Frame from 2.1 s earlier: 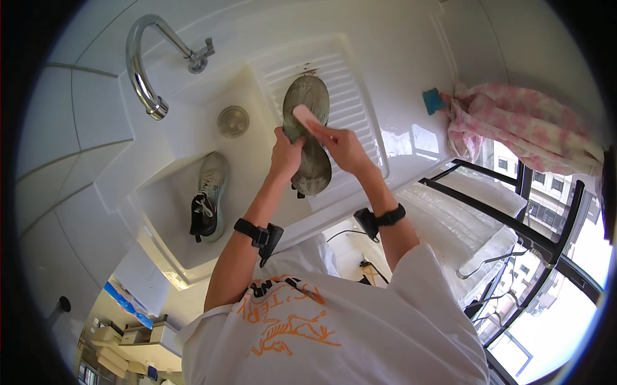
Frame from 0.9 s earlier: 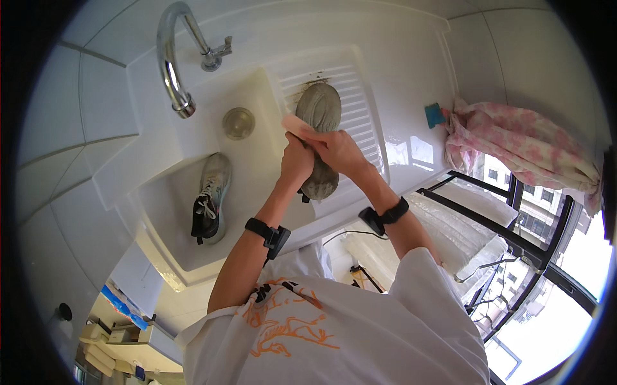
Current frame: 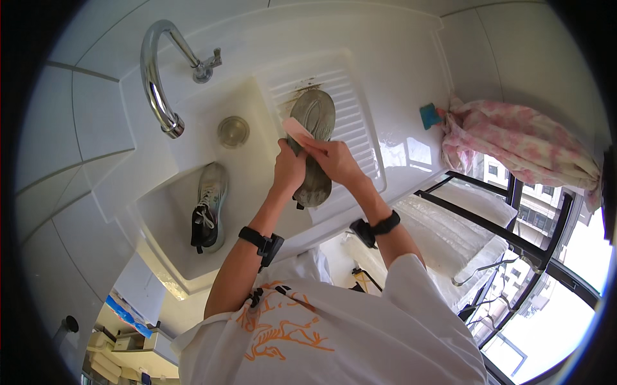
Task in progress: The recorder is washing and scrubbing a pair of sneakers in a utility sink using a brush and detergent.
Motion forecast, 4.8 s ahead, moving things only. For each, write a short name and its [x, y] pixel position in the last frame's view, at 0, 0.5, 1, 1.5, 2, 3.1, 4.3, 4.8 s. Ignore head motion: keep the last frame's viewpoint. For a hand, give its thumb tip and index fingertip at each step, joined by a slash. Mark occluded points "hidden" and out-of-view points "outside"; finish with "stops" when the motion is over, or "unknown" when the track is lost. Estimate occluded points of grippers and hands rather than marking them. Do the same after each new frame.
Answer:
pink scrubbing brush: [301, 135] [311, 129] [319, 113] [317, 133] [327, 125] [311, 115] [305, 136] [321, 147]
right hand: [311, 141]/[305, 133] [316, 142]/[311, 130] [329, 125]/[326, 114] [324, 144]/[323, 135] [333, 135]/[331, 129] [315, 126]/[310, 119] [316, 144]/[311, 138] [328, 159]/[324, 147]

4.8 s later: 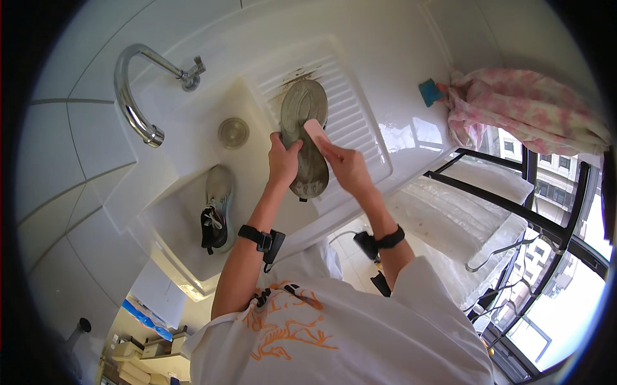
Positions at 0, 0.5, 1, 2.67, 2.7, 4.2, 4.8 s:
grey sneaker with pale green sole: [306, 139] [305, 137] [308, 137] [210, 204] [210, 204] [191, 187] [184, 199]
pink scrubbing brush: [318, 137] [321, 106] [319, 88] [222, 30] [221, 25] [224, 124] [235, 117]
left hand: [300, 140]/[282, 133] [299, 139]/[282, 133] [303, 138]/[285, 131] [199, 209]/[198, 188] [199, 208]/[198, 187] [181, 192]/[184, 173] [174, 206]/[175, 182]
right hand: [327, 148]/[322, 137] [327, 118]/[324, 110] [323, 95]/[322, 86] [231, 58]/[232, 52] [226, 49]/[227, 43] [232, 137]/[235, 126] [233, 136]/[239, 124]

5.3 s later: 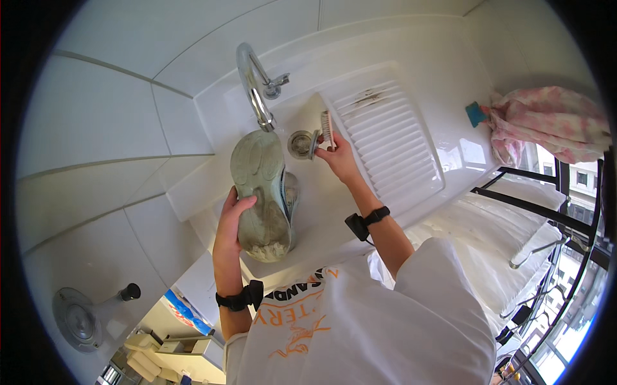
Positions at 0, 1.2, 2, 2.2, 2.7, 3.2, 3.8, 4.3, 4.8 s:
grey sneaker with pale green sole: [261, 195] [250, 202] [255, 200] [256, 200] [257, 198] [260, 199] [263, 199] stops
pink scrubbing brush: [328, 132] [293, 151] [291, 148] [288, 138] [286, 142] [289, 142] [286, 142] [292, 122] [299, 77]
round metal drain stopper: [304, 144] [379, 127] stops
left hand: [253, 198]/[251, 180] [241, 207]/[239, 187] [247, 204]/[245, 186] [248, 204]/[245, 186] [249, 202]/[247, 184] [252, 203]/[250, 185] [256, 202]/[253, 185] stops
right hand: [317, 152]/[318, 140] [284, 141]/[277, 135] [284, 140]/[279, 143] [283, 140]/[279, 137] [281, 127]/[272, 135] [288, 132]/[277, 129] [280, 129]/[274, 133] [278, 129]/[276, 118] [287, 78]/[290, 75]

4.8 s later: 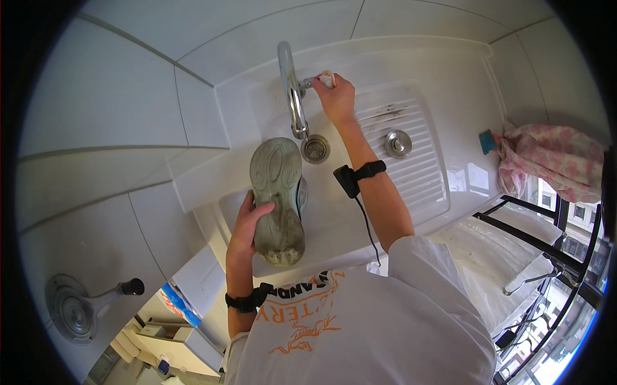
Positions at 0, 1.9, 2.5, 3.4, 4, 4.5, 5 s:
grey sneaker with pale green sole: [278, 200] [274, 201] [273, 200] [283, 207] [356, 211] [339, 215] [317, 227]
pink scrubbing brush: [327, 82] [307, 147] [321, 120] [375, 195] [395, 256] [403, 231] [326, 224]
left hand: [271, 204]/[268, 186] [269, 204]/[265, 185] [266, 205]/[263, 185] [277, 212]/[274, 190] [353, 216]/[351, 197] [337, 221]/[332, 199] [314, 233]/[308, 206]
right hand: [315, 81]/[318, 78] [317, 118]/[303, 129] [325, 99]/[314, 109] [392, 163]/[371, 167] [400, 237]/[392, 229] [399, 234]/[402, 216] [330, 234]/[322, 218]

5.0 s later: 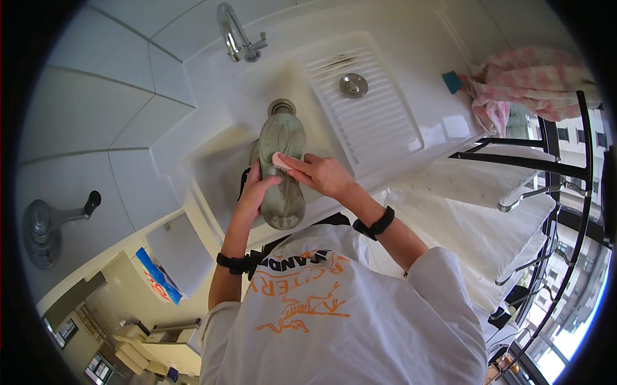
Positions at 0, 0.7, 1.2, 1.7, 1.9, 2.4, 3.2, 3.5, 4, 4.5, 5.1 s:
grey sneaker with pale green sole: [282, 173] [283, 173] [279, 171] [278, 175] [277, 167] [266, 126] [244, 122] [239, 114] [235, 107] [238, 111] [235, 113]
pink scrubbing brush: [287, 164] [283, 157] [280, 152] [289, 131] [307, 122] [323, 153] [306, 103] [294, 87] [283, 79] [273, 90] [269, 98]
left hand: [279, 178]/[273, 155] [276, 181]/[275, 158] [275, 175]/[274, 155] [276, 175]/[277, 154] [272, 176]/[270, 155] [279, 144]/[266, 125] [246, 149]/[244, 133] [241, 144]/[236, 128] [244, 125]/[236, 92] [244, 129]/[237, 98] [245, 128]/[238, 98]
right hand: [294, 175]/[282, 157] [310, 140]/[302, 127] [285, 166]/[278, 145] [292, 143]/[290, 130] [310, 128]/[310, 116] [308, 155]/[311, 157] [287, 106]/[290, 108] [278, 93]/[283, 99] [272, 94]/[283, 74] [270, 98]/[270, 83] [267, 108]/[267, 93]

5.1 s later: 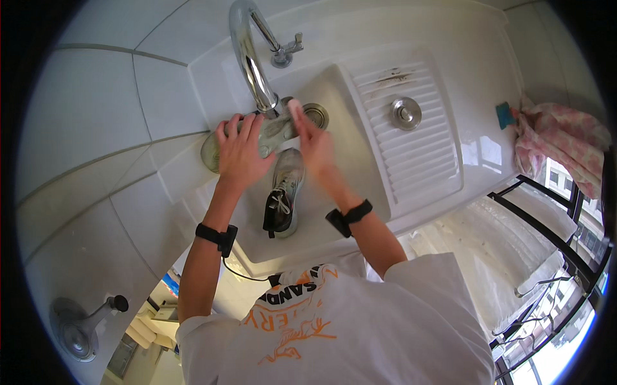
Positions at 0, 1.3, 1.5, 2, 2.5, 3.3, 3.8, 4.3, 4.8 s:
pink scrubbing brush: [298, 115] [295, 124] [275, 132] [298, 106] [298, 99] [274, 105] [291, 114] [304, 119] [309, 130]
right hand: [296, 128]/[296, 108] [291, 135]/[290, 118] [279, 145]/[275, 129] [291, 114]/[292, 103] [298, 103]/[298, 97] [279, 110]/[275, 101] [294, 124]/[295, 114] [301, 128]/[303, 123] [307, 132]/[304, 122]

